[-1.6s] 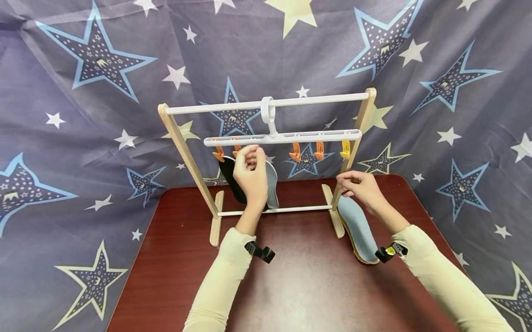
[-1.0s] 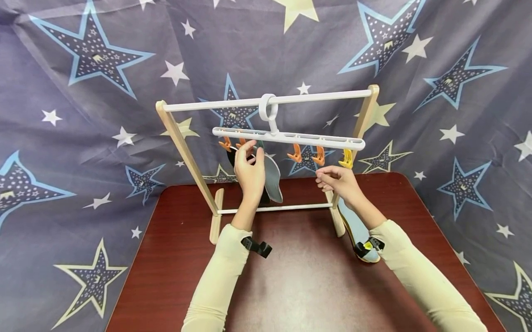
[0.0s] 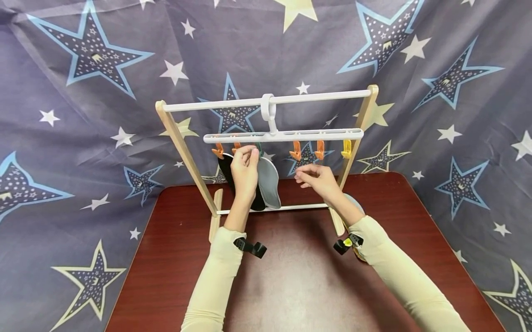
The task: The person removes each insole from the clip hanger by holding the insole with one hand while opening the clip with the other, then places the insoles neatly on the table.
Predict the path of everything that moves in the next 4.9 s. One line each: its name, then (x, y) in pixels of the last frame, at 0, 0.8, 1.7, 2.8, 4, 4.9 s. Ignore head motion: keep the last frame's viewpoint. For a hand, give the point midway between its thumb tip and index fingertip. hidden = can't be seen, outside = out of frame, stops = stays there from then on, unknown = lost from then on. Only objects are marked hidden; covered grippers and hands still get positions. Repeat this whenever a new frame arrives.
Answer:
light blue insole: (268, 183) (268, 183) (268, 183) (268, 183) (274, 193) (277, 194)
right hand: (290, 172) (274, 175) (273, 177) (268, 179) (271, 181) (271, 182)

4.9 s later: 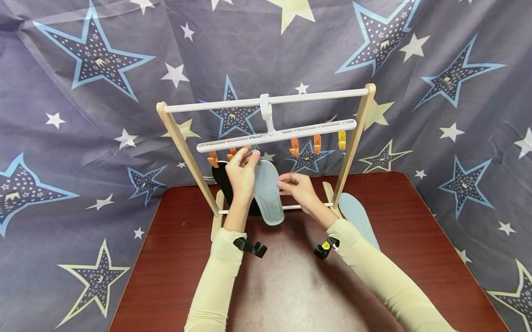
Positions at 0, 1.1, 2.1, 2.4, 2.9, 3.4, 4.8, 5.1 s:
light blue insole: (268, 193) (268, 193) (268, 194) (267, 195) (269, 196) (271, 196) (290, 193) (295, 193)
right hand: (271, 181) (271, 182) (271, 182) (271, 183) (273, 184) (276, 185) (296, 183) (300, 183)

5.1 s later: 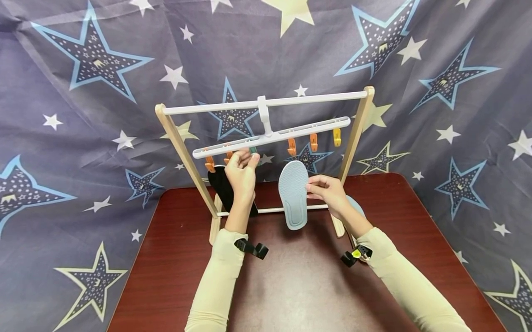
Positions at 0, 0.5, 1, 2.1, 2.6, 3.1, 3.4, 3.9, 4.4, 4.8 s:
light blue insole: (294, 195) (306, 193) (322, 190) (353, 191) (359, 201) (363, 212) (363, 218) (361, 221) stops
right hand: (299, 184) (312, 183) (327, 181) (358, 181) (361, 189) (363, 198) (361, 201) (360, 204) (358, 206) (356, 207)

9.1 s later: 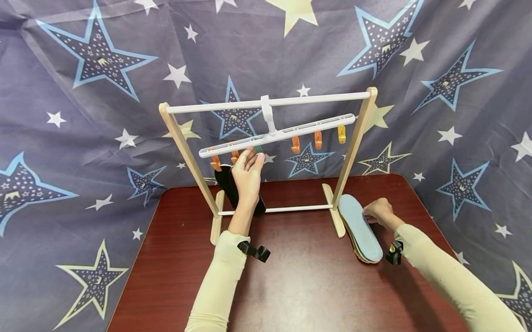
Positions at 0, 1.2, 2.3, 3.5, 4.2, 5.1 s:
left hand: (252, 150) (227, 154) (232, 158) stops
right hand: (356, 213) (334, 198) (280, 178) (264, 182) (259, 183) (256, 188)

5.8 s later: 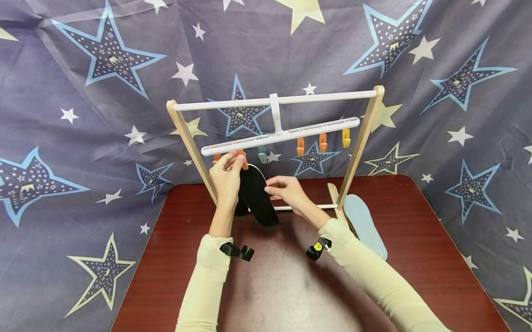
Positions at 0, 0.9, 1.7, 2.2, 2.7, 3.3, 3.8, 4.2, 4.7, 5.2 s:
black insole: (258, 196) (259, 197) (260, 198) (262, 198) (263, 199) (265, 199) (268, 200) (272, 199) (279, 200) (286, 199)
right hand: (259, 186) (259, 187) (261, 187) (262, 188) (263, 188) (265, 188) (270, 189) (274, 189) (281, 189) (290, 189)

